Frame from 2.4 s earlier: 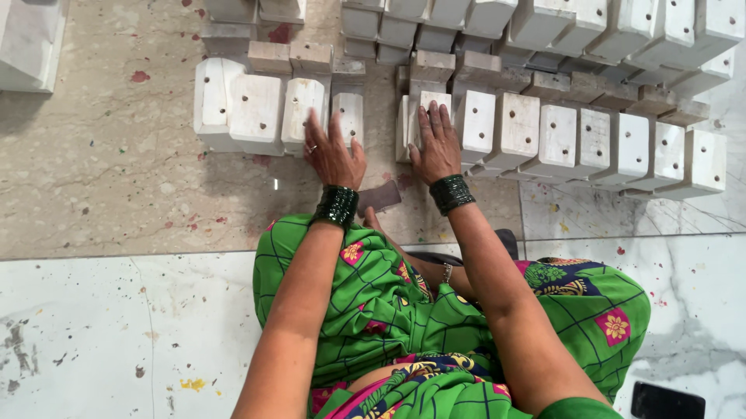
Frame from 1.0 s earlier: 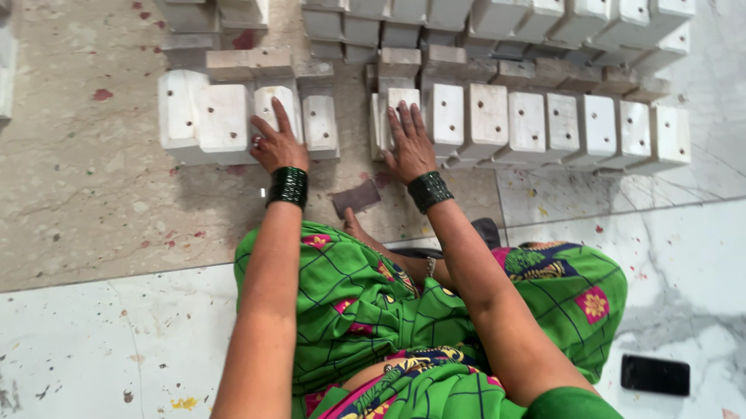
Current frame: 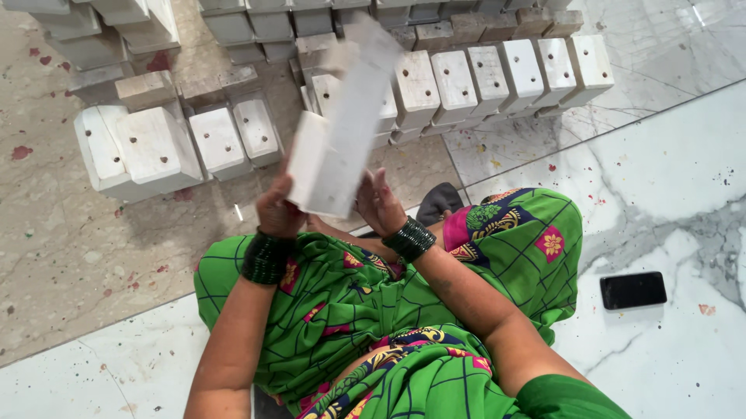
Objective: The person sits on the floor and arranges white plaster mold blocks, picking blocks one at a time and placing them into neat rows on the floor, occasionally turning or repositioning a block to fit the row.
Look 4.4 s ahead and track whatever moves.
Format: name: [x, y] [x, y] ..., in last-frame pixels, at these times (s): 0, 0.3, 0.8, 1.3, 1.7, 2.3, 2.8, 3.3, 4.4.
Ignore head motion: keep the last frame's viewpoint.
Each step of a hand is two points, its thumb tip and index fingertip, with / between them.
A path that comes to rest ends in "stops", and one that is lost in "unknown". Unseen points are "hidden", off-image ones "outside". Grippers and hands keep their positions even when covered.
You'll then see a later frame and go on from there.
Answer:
white mold block with crosspiece: [344, 122] [380, 158] [330, 166] [337, 158] [342, 154] [552, 56] [554, 59] [628, 41] [589, 41]
left hand: [288, 180]/[301, 140] [323, 177]/[340, 159] [346, 189]/[334, 171] [321, 176]/[329, 165] [329, 177]/[336, 176] [322, 210]/[317, 204] [315, 210]/[312, 205] [316, 211]/[312, 206] [277, 164]/[239, 141]
right hand: [384, 170]/[347, 162] [407, 168]/[370, 158] [353, 190]/[367, 153] [356, 204]/[362, 155] [369, 191]/[364, 157] [538, 92]/[590, 60] [529, 100]/[576, 58] [602, 85]/[655, 47] [606, 73]/[615, 76]

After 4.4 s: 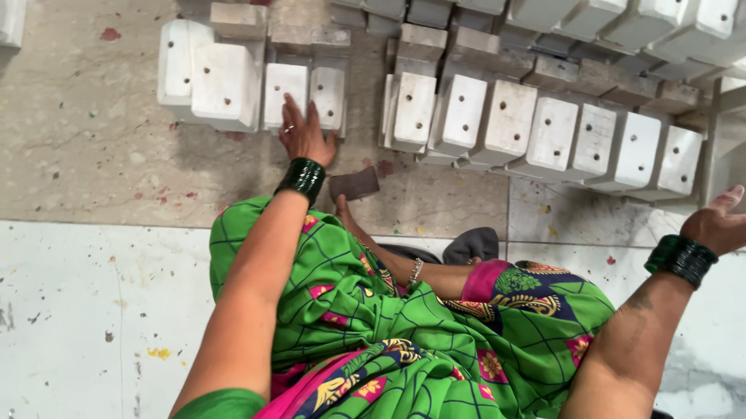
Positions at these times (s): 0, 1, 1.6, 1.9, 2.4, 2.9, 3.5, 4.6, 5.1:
narrow white mold block with crosspiece: [329, 85] [359, 90] [368, 100] [367, 102] [367, 101] [352, 89] [462, 146] [457, 122] [463, 104]
left hand: [337, 134]/[310, 99] [370, 141]/[358, 94] [366, 144]/[370, 102] [344, 115]/[334, 84] [381, 151]/[373, 96] [359, 110]/[328, 76] [418, 191]/[422, 138] [438, 183]/[424, 127] [435, 174]/[431, 122]
right hand: [732, 186]/[741, 192] [590, 178]/[597, 160] [572, 177]/[577, 160] [570, 176]/[574, 160] [568, 174]/[572, 157] [570, 174]/[574, 158] [475, 186]/[488, 155] [429, 167]/[472, 110] [436, 146]/[480, 97]

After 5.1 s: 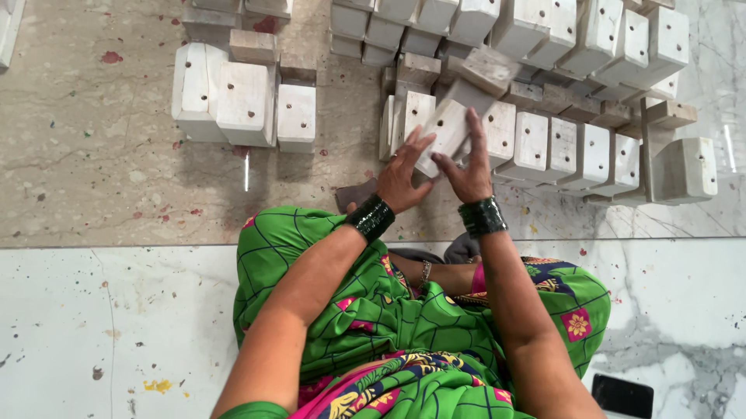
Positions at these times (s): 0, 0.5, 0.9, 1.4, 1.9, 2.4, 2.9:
narrow white mold block with crosspiece: [457, 120] [445, 123] [439, 128] stops
left hand: [434, 183]/[432, 135] [435, 178]/[412, 125] [430, 181]/[412, 131] [410, 189]/[413, 133] [380, 157]/[396, 129] [329, 130]/[298, 91] [329, 148]/[311, 96]
right hand: [436, 157]/[471, 114] [426, 105]/[450, 63] [403, 102]/[413, 78] [405, 111]/[410, 97] [411, 112]/[413, 99] stops

